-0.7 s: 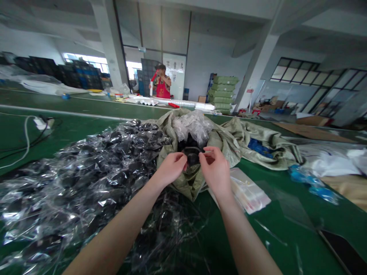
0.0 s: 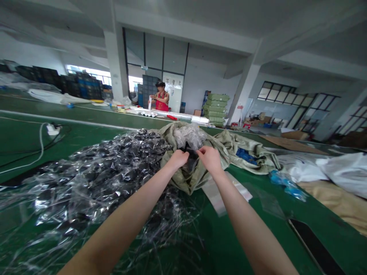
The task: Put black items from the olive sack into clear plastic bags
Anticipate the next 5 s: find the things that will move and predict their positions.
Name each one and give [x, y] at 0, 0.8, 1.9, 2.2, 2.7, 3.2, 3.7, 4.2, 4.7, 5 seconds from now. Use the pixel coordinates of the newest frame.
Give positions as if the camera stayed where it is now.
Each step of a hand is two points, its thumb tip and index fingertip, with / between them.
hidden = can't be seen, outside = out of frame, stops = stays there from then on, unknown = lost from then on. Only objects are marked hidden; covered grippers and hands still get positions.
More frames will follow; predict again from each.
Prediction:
black oval item: [192, 157] [190, 162] [188, 166] [182, 159] [183, 161] [182, 160] [185, 162] stops
clear plastic bag: [192, 158] [191, 161] [190, 162] [185, 152] [186, 152] [185, 154] [189, 156] stops
left hand: [188, 155]/[187, 161] [187, 153]/[187, 159] [187, 155]/[186, 158] [182, 146]/[179, 149] [182, 147]/[180, 149] [180, 145]/[177, 148] [184, 148]/[181, 151] stops
right hand: [198, 151]/[198, 153] [198, 150]/[198, 153] [200, 149]/[200, 153] [202, 149]/[201, 155] [191, 156]/[190, 159] [194, 152]/[194, 155] [202, 150]/[201, 153] stops

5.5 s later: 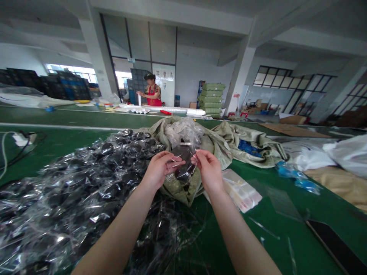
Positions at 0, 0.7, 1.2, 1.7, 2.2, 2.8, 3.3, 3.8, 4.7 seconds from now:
black oval item: [184, 173] [181, 181] [179, 183] [182, 183] [196, 170] [186, 166] stops
clear plastic bag: [185, 163] [181, 175] [179, 178] [179, 173] [193, 159] [188, 155] [185, 162] stops
left hand: [176, 155]/[172, 157] [180, 160]/[185, 159] [175, 160]/[176, 161] [167, 152]/[167, 153] [153, 147]/[150, 149] [179, 155]/[180, 159] [176, 152]/[177, 158] [175, 154]/[175, 155] [177, 156]/[177, 157]
right hand: [198, 151]/[197, 152] [185, 164]/[179, 161] [183, 165]/[177, 164] [187, 163]/[182, 162] [207, 150]/[204, 148] [206, 148]/[205, 145] [198, 152]/[198, 154] [196, 156]/[196, 154] [200, 155]/[199, 154]

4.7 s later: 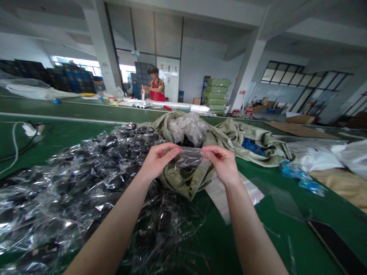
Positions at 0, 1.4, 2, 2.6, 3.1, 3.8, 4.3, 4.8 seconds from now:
black oval item: [187, 162] [193, 150] [193, 147] [192, 148] [167, 138] [157, 132] hidden hidden
clear plastic bag: [188, 158] [192, 147] [191, 146] [191, 146] [165, 138] [157, 132] hidden hidden
left hand: [180, 151]/[181, 152] [184, 150]/[180, 155] [184, 149]/[179, 155] [188, 150]/[180, 156] [173, 145]/[163, 150] [161, 139]/[153, 139] unknown
right hand: [204, 151]/[203, 150] [205, 151]/[203, 153] [208, 148]/[203, 150] [200, 152]/[206, 146] [202, 151]/[204, 151] outside [310, 168]/[302, 186] [210, 178]/[216, 181]

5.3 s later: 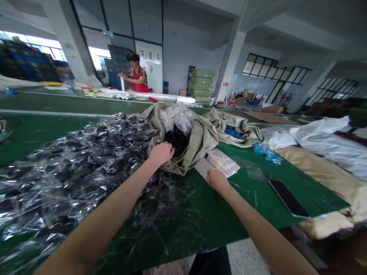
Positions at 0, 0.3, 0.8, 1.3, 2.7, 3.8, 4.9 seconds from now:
clear plastic bag: [204, 168] [203, 161] [173, 138] [174, 131] [173, 140] [176, 131] [165, 138]
left hand: [174, 150]/[171, 152] [178, 148]/[178, 150] [170, 144]/[170, 147] [171, 140]/[166, 144] [177, 147]/[177, 144] [169, 139]/[168, 143] [158, 138]/[157, 140]
right hand: [209, 174]/[210, 177] [202, 163]/[204, 167] [182, 143]/[183, 145] [179, 136]/[185, 146] [179, 143]/[179, 146] [181, 140]/[185, 147] [178, 146]/[178, 145]

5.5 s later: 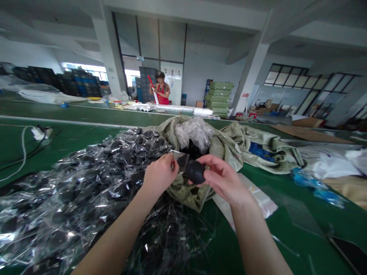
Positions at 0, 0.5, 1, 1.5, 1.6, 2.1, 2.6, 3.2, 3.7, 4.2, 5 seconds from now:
clear plastic bag: [181, 162] [179, 163] [183, 164] [185, 165] [185, 164] [186, 165] [187, 164] [194, 164] [193, 165] [192, 166] [194, 183]
black oval item: [195, 172] [186, 165] [188, 167] [191, 168] [191, 168] [189, 167] [189, 165] [192, 168] [191, 171] [190, 172] [191, 191]
left hand: [174, 163]/[173, 166] [174, 162]/[172, 166] [179, 163]/[176, 168] [181, 163]/[179, 169] [181, 163]/[179, 168] [181, 163]/[180, 169] [182, 162]/[181, 168] [184, 158]/[184, 163] [181, 157]/[183, 162] [181, 155]/[184, 160] [192, 178]/[194, 172]
right hand: [206, 174]/[199, 165] [186, 173]/[188, 163] [185, 174]/[187, 163] [185, 167]/[190, 164] [185, 167]/[189, 164] [184, 170]/[185, 160] [196, 164]/[193, 156] [205, 154]/[203, 147] [203, 152]/[200, 147] [201, 153]/[198, 149] [205, 164]/[198, 159]

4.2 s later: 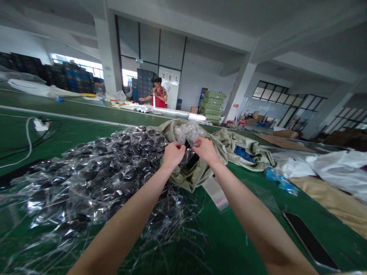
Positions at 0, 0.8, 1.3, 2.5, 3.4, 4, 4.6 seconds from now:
clear plastic bag: [189, 156] [190, 165] [192, 159] [186, 150] [189, 152] [188, 158] [187, 162]
black oval item: [188, 160] [188, 170] [186, 165] [185, 154] [188, 157] [188, 162] [188, 166]
left hand: [182, 147]/[183, 151] [189, 162]/[190, 159] [187, 156]/[187, 158] [180, 145]/[180, 149] [182, 143]/[181, 147] [187, 148]/[189, 147] [183, 148]/[185, 150]
right hand: [196, 147]/[194, 144] [199, 151]/[194, 148] [203, 148]/[202, 147] [194, 146]/[192, 148] [198, 145]/[197, 147] [191, 149]/[191, 152] [188, 153]/[189, 156]

